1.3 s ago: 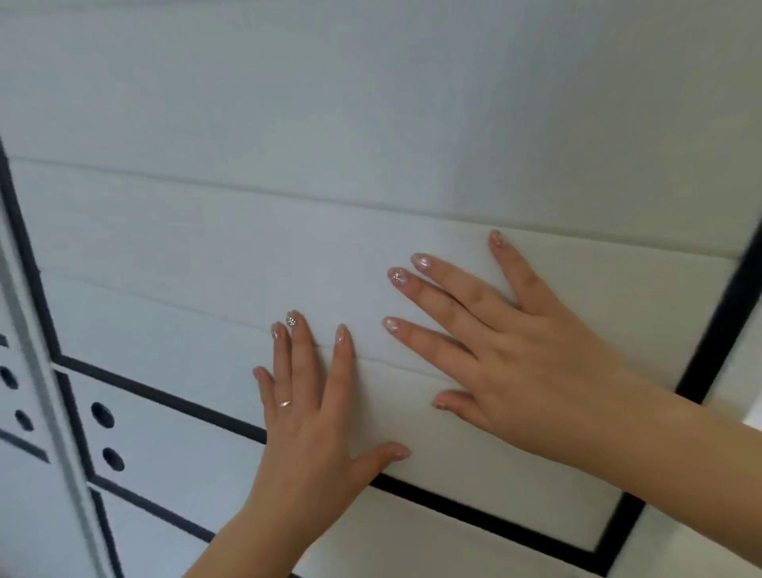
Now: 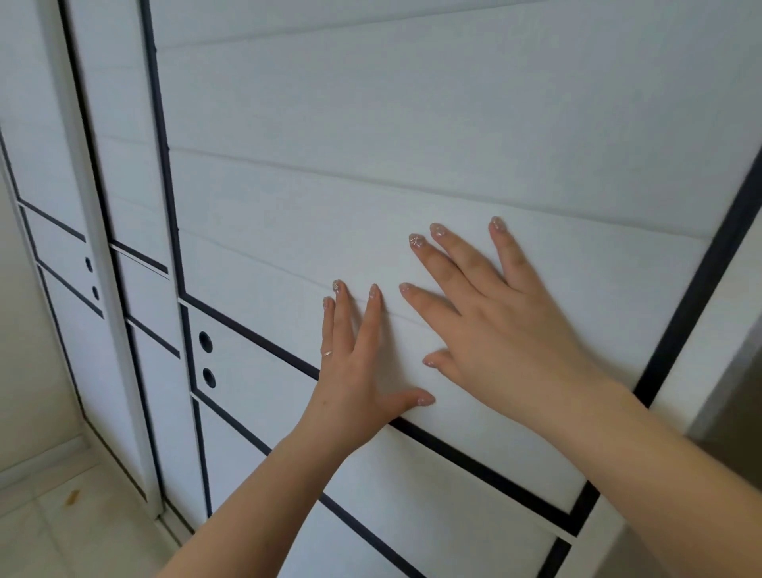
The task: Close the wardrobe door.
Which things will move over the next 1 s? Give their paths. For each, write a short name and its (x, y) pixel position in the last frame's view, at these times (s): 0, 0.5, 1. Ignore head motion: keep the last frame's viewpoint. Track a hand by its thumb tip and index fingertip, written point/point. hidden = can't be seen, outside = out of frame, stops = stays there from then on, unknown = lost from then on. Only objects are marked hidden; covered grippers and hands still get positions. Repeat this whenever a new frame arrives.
white sliding wardrobe door with black trim: (363, 250) (483, 283) (697, 346)
left hand: (438, 396)/(374, 285) (562, 463)/(505, 335) outside/(673, 410)
right hand: (434, 355)/(423, 278) (580, 414)/(557, 315) outside/(728, 378)

